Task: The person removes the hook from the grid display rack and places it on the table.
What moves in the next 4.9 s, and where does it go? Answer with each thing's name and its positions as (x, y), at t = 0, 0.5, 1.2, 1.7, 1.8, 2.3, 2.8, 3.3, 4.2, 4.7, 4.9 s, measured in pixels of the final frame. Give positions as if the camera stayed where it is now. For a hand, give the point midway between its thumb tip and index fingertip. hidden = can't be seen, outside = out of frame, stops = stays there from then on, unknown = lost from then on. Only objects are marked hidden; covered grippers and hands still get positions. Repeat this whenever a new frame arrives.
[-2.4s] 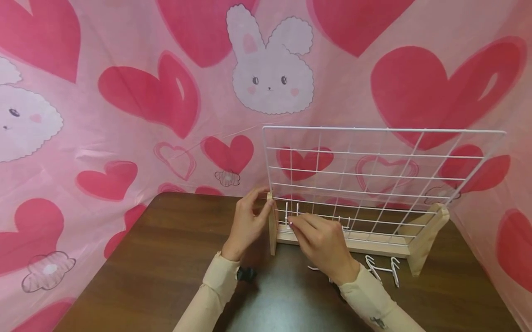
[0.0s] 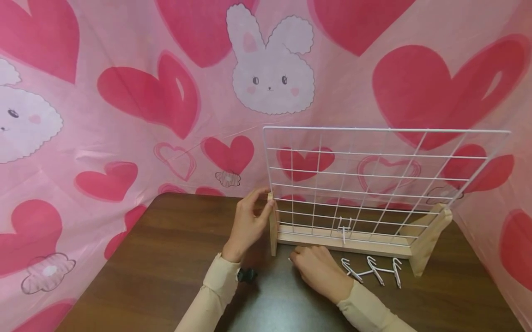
right hand: (298, 265) (293, 260) (291, 259) (290, 262) (290, 262) (289, 263) (292, 258) (305, 246) (324, 242) (340, 239) (343, 239)

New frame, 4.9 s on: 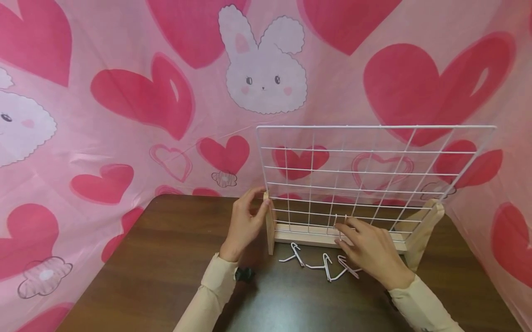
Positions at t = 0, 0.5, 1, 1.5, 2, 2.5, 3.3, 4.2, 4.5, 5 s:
white metal hook: (340, 223) (340, 225) (340, 225) (340, 224) (341, 223) (342, 218) (336, 225) (318, 241) (308, 251) (293, 262)
right hand: (338, 236) (342, 238) (338, 237) (340, 237) (341, 234) (342, 228) (337, 235) (319, 253) (311, 262) (298, 276)

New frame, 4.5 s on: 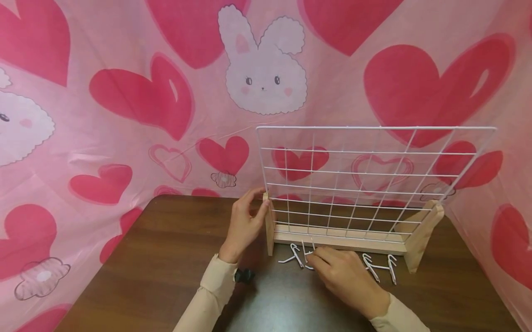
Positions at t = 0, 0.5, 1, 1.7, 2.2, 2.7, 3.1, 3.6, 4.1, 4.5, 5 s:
white metal hook: (308, 253) (293, 263) (292, 269) (290, 272) (286, 273) (284, 271) (283, 270) (283, 272) (282, 272) (285, 278) (285, 278)
right hand: (311, 263) (298, 277) (296, 283) (293, 288) (291, 289) (284, 291) (285, 292) (285, 295) (283, 299) (285, 294) (293, 295)

